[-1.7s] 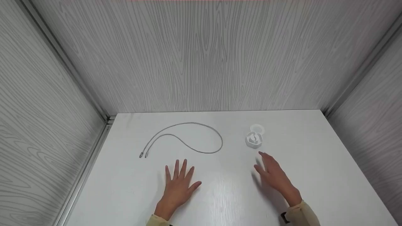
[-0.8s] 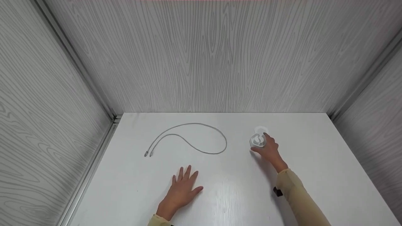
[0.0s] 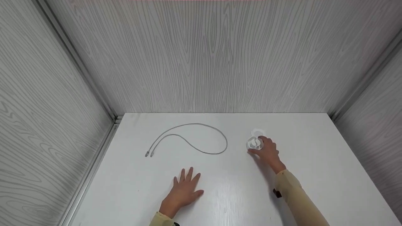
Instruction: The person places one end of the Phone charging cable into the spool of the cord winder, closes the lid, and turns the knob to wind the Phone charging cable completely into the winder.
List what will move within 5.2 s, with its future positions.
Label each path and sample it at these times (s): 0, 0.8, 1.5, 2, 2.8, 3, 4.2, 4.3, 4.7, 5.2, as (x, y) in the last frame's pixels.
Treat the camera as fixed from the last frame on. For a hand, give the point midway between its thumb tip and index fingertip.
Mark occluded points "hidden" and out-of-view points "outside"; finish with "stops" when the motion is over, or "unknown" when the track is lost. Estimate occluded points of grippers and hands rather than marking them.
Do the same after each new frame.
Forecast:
white hexagonal cord winder with hinged lid: (254, 144) (238, 161) (223, 178) (223, 181) (223, 180) (220, 179) (217, 181) stops
left hand: (199, 179) (204, 181) (219, 174) (220, 178) (217, 177) (216, 177) (155, 148) (154, 147) (152, 147) (148, 147)
right hand: (251, 140) (235, 159) (217, 176) (217, 178) (217, 178) (216, 178) (216, 178) (216, 179) (218, 176) (219, 175)

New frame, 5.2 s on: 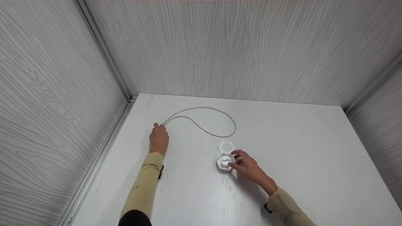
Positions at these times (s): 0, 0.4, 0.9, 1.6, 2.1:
gray phone charging cable: (235, 126) (235, 125) (235, 126) (239, 129) (252, 130)
left hand: (161, 126) (161, 127) (158, 127) (175, 131) (195, 128)

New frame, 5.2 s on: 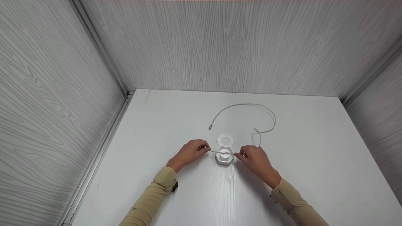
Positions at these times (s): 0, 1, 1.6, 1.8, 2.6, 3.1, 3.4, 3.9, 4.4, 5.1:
left hand: (207, 147) (210, 146) (210, 147) (210, 149) (211, 148) (210, 151) (210, 152) (220, 146) (224, 148) (223, 148)

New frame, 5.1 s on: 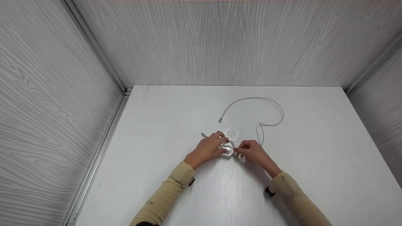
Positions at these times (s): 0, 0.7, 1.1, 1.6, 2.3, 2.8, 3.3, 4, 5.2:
left hand: (225, 143) (225, 143) (225, 144) (226, 143) (225, 142) (221, 142) (221, 145) (218, 138) (217, 132)
right hand: (233, 148) (235, 147) (235, 146) (232, 143) (231, 144) (230, 145) (230, 147) (234, 141) (235, 131)

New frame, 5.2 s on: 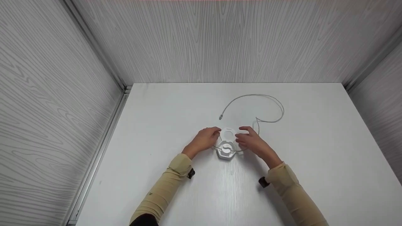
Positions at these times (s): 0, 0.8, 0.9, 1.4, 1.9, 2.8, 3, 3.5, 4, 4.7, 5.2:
gray phone charging cable: (283, 114) (283, 114) (283, 114) (283, 114) (283, 114) (282, 116) (281, 117) (276, 121) (266, 129) (266, 129) (262, 138)
left hand: (217, 129) (219, 130) (219, 132) (219, 141) (222, 143) (215, 144) (215, 145) (203, 144) (189, 142) (220, 144) (207, 142)
right hand: (235, 128) (236, 128) (236, 129) (230, 139) (227, 145) (218, 147) (218, 147) (222, 147) (227, 145) stops

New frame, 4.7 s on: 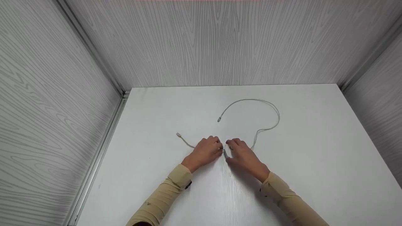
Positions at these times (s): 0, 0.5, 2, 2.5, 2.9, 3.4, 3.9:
white hexagonal cord winder with hinged lid: (227, 151) (228, 152) (232, 151) (233, 151) (234, 150) (234, 143) (232, 141)
gray phone charging cable: (264, 130) (260, 139) (221, 148) (221, 146) (221, 146) (222, 139) (223, 138)
left hand: (219, 146) (206, 144) (204, 145) (198, 144) (199, 144) (202, 143) (216, 140)
right hand: (225, 147) (225, 148) (228, 147) (229, 147) (229, 147) (228, 140) (224, 138)

